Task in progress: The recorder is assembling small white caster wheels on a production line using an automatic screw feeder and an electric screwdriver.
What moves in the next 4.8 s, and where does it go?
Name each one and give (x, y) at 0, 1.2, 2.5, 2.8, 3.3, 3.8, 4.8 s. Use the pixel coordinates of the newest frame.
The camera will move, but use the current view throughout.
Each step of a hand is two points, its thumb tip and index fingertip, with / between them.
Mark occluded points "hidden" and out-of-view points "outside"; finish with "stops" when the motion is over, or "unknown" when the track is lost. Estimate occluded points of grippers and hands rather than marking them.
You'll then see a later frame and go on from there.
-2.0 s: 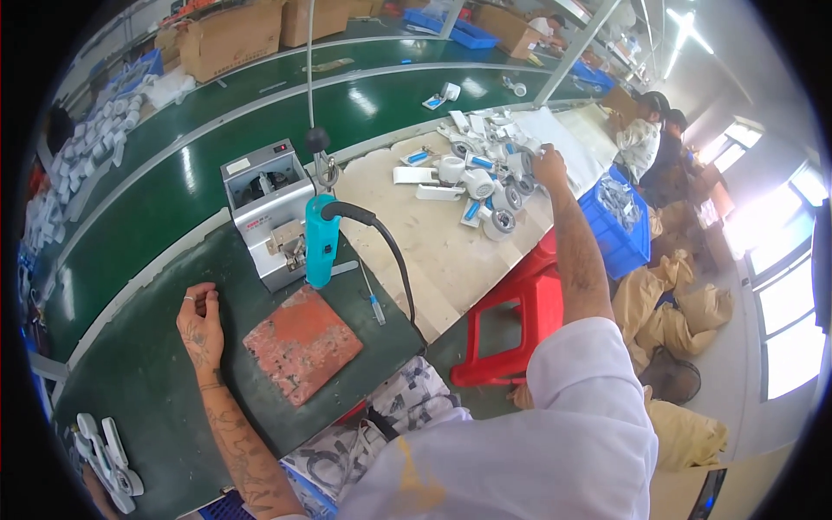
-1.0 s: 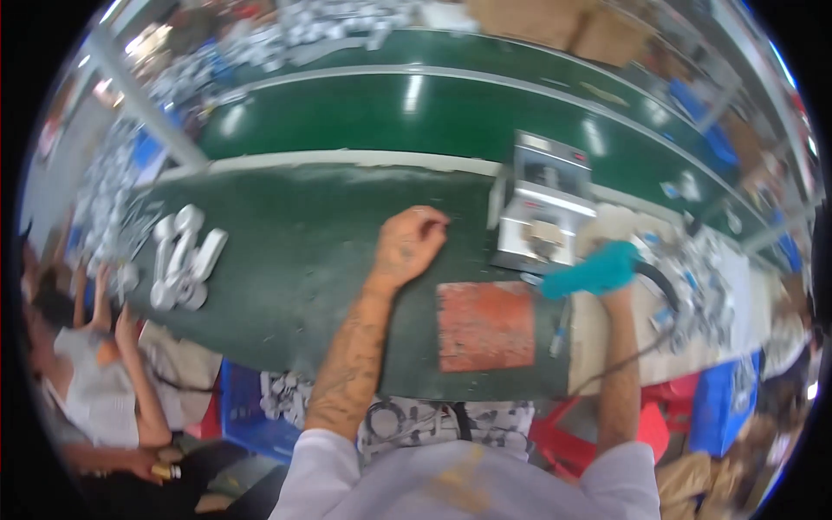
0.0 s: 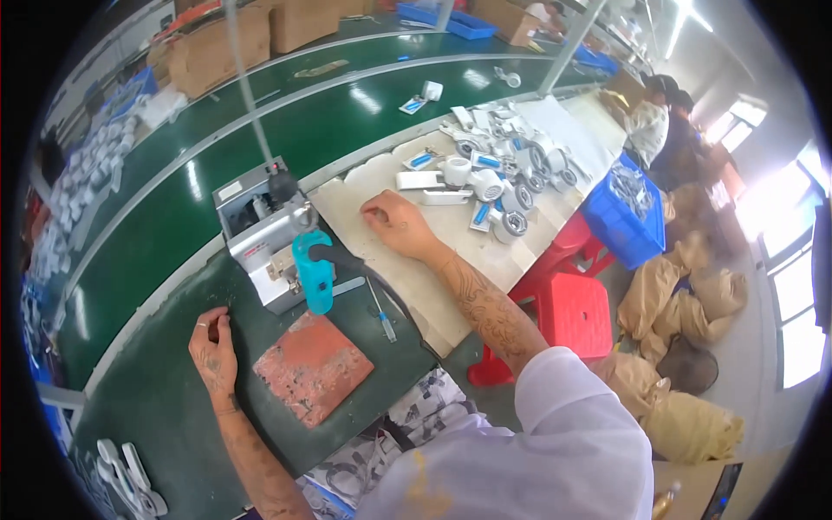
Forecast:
white plastic housing with round head and blue insert: (422, 97) (422, 97) (473, 94) (478, 127) hidden hidden hidden
left hand: (222, 320)/(222, 313) (209, 336)/(209, 330) (222, 321)/(224, 316) (225, 320)/(227, 315) (229, 318)/(230, 313) (229, 326)/(229, 318) (225, 328)/(228, 321)
right hand: (369, 218)/(367, 214) (360, 123)/(366, 117) (451, 108)/(477, 98) (460, 141)/(491, 121) (437, 130)/(450, 122) (328, 195)/(330, 195) (312, 220)/(316, 217)

